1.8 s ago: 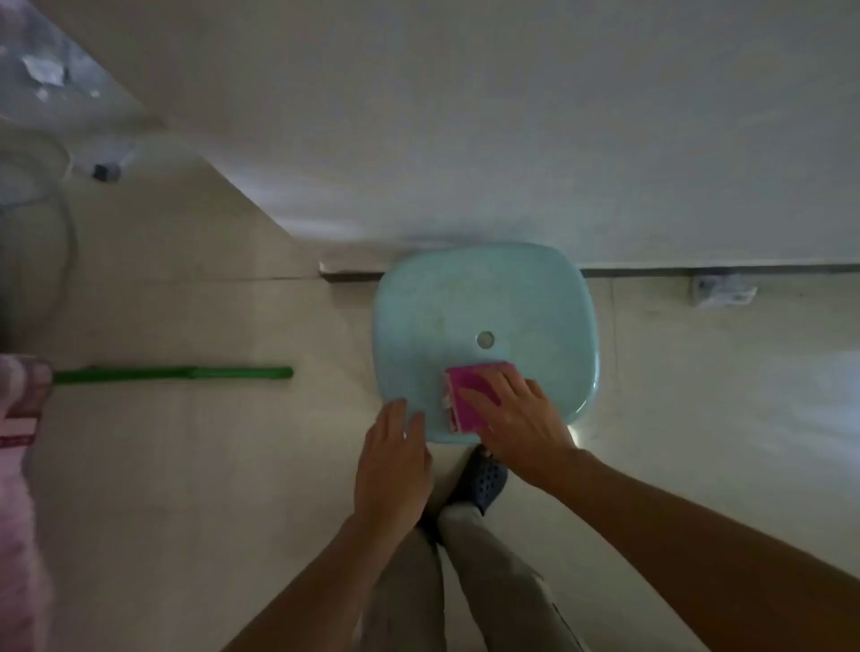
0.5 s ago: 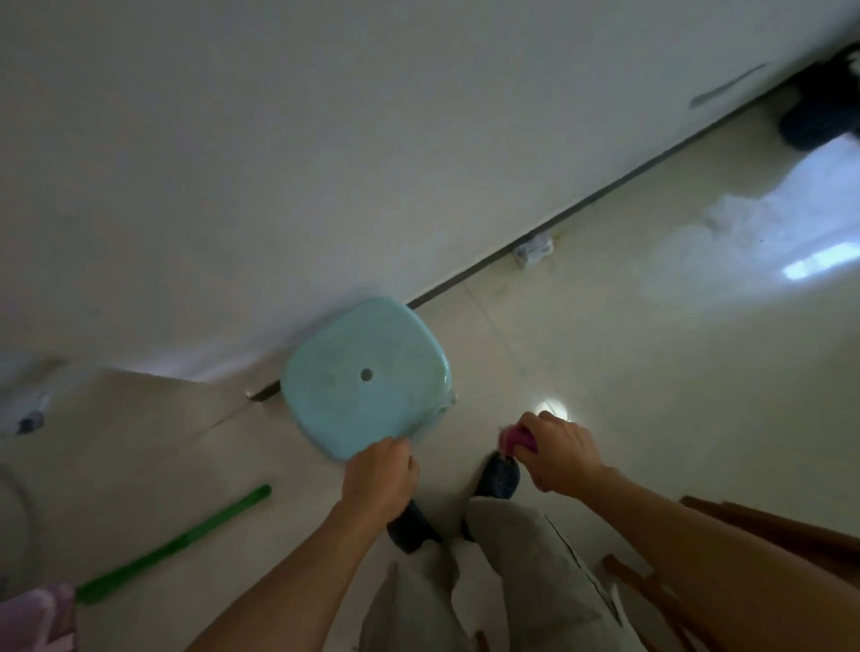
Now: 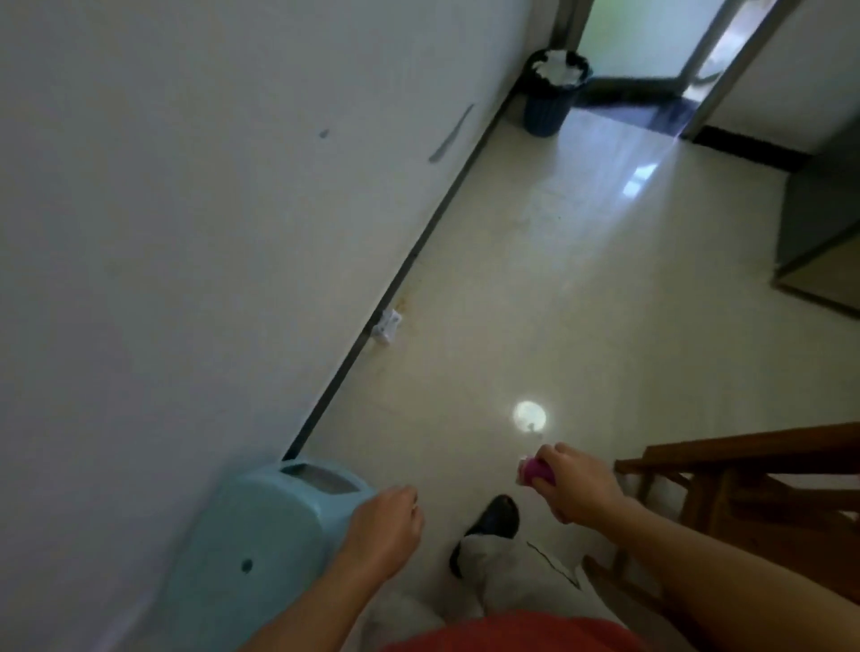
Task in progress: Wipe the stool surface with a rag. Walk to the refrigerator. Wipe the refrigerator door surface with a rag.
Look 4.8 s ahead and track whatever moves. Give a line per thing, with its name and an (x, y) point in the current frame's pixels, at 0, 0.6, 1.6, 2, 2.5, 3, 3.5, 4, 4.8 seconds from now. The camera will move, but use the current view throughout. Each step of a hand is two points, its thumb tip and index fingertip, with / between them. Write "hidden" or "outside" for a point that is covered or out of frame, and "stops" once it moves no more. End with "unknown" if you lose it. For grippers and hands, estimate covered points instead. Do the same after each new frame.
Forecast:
magenta cleaning rag: (536, 472) (697, 279) outside outside outside hidden hidden hidden hidden
left hand: (419, 498)/(413, 504) (589, 236)/(579, 239) outside outside outside unknown
right hand: (527, 474)/(533, 457) (693, 278)/(701, 280) outside outside outside unknown

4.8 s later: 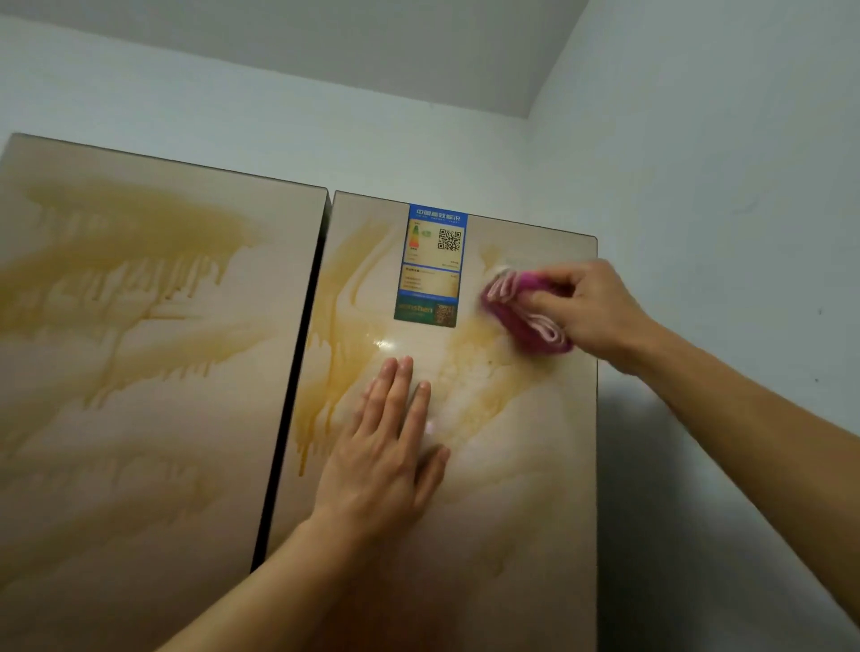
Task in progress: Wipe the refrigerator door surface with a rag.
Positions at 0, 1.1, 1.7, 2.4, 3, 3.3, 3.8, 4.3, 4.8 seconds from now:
magenta cleaning rag: (524, 308) (565, 244) (400, 230) (303, 331) (260, 240) (214, 248) (177, 236) (158, 210) (129, 196)
left hand: (440, 441)/(419, 380) (440, 447)/(416, 382) (251, 466)/(246, 412) (212, 479)/(199, 413) (209, 477)/(195, 413) (211, 476)/(196, 415) outside outside outside
right hand: (514, 297)/(501, 289) (570, 234)/(547, 232) (400, 233)/(388, 224) (297, 318)/(275, 317) (253, 214)/(247, 200) (211, 256)/(203, 243) (180, 235)/(179, 220) (157, 208)/(157, 193) (131, 194)/(130, 180)

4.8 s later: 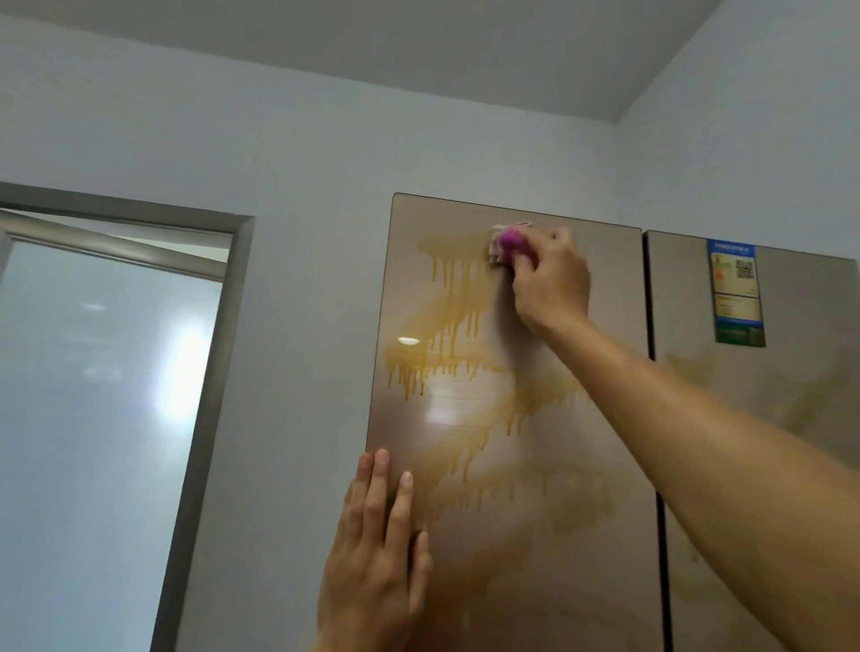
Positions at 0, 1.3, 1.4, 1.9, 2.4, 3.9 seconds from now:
magenta cleaning rag: (511, 246) (423, 327) (442, 267) (479, 298) (529, 297) (673, 404)
left hand: (423, 532)/(404, 470) (423, 532)/(407, 469) (420, 542)/(404, 477) (411, 643)/(398, 565) (412, 645)/(399, 563) (643, 622)/(629, 576)
right hand: (521, 245)/(506, 231) (424, 305)/(404, 295) (446, 259)/(428, 244) (490, 293)/(470, 278) (548, 297)/(529, 280) (680, 402)/(664, 387)

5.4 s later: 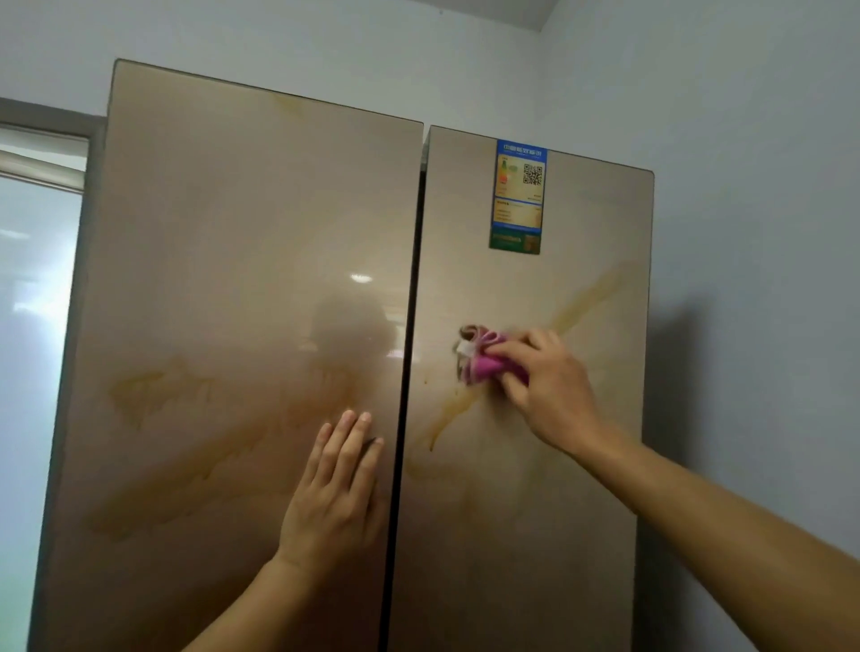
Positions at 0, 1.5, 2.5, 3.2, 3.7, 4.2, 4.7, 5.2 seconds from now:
magenta cleaning rag: (488, 359) (608, 237) (660, 357) (662, 417) (598, 490) (560, 516) (532, 478) (444, 452)
left hand: (383, 473)/(377, 433) (470, 483)/(464, 438) (469, 486)/(464, 435) (470, 485)/(463, 438) (469, 484)/(462, 438) (470, 488)/(463, 438) (461, 496)/(464, 451) (322, 532)/(335, 481)
right hand: (498, 370)/(485, 349) (608, 232)/(604, 210) (601, 397)/(629, 418) (657, 385)/(669, 376) (589, 490)/(580, 463) (556, 529)/(536, 507) (520, 472)/(506, 452) (435, 464)/(426, 441)

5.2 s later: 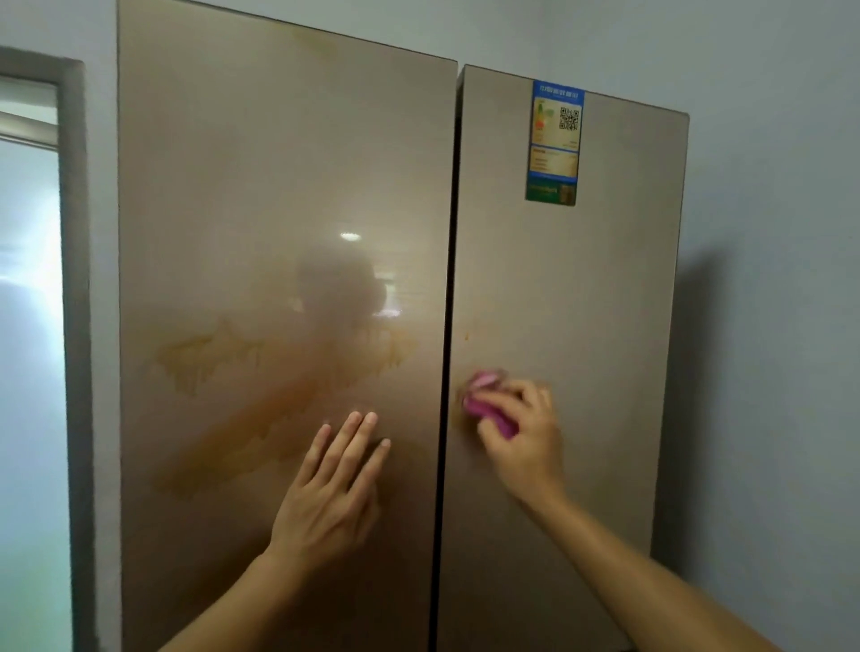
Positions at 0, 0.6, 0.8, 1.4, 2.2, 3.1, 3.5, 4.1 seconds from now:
magenta cleaning rag: (488, 403) (450, 410) (493, 294) (428, 274) (276, 455) (238, 286) (204, 478) (209, 537)
left hand: (373, 481)/(381, 435) (373, 490)/(384, 438) (375, 491)/(384, 439) (219, 539)/(228, 477) (223, 537)/(232, 478) (187, 628)/(207, 556) (209, 629)/(197, 570) (210, 628)/(200, 569)
right hand: (481, 414)/(469, 394) (441, 426)/(428, 411) (494, 269)/(485, 251) (429, 268)/(428, 245) (272, 485)/(261, 468) (240, 268)/(222, 244) (205, 503)/(191, 498) (213, 546)/(192, 548)

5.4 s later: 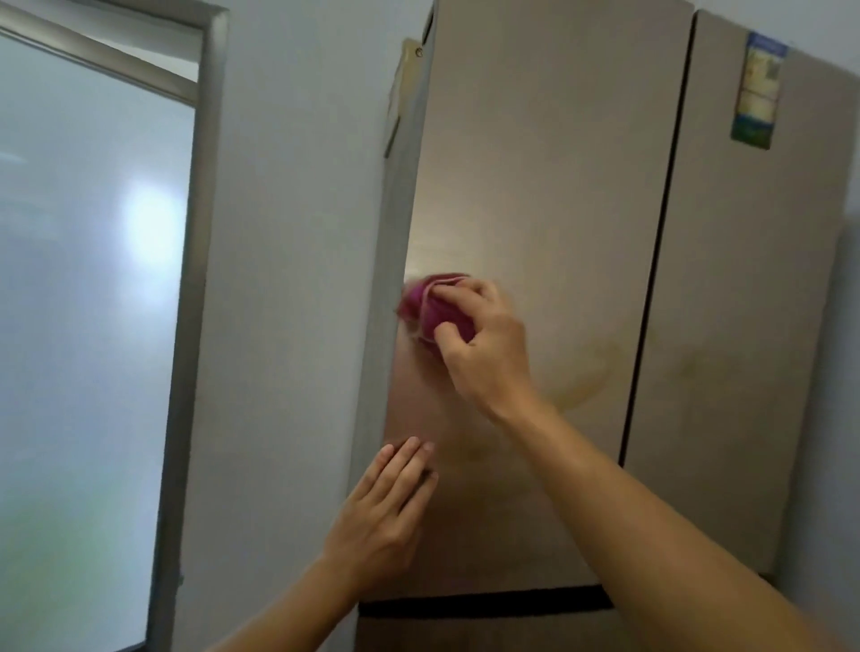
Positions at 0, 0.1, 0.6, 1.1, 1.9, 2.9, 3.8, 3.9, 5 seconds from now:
magenta cleaning rag: (437, 307) (425, 364) (601, 314) (568, 329) (675, 427) (685, 407) (769, 295) (740, 269) (805, 387)
left hand: (413, 500)/(431, 469) (412, 503)/(424, 477) (492, 469)/(498, 429) (489, 465)/(497, 423) (559, 472)/(559, 442) (597, 467)/(595, 433) (662, 477)/(659, 444) stops
right hand: (439, 319)/(427, 295) (427, 384)/(412, 373) (614, 333)/(605, 306) (578, 350)/(566, 321) (683, 420)/(659, 418) (691, 421)/(676, 404) (781, 284)/(776, 266) (744, 274)/(740, 255) (809, 375)/(802, 364)

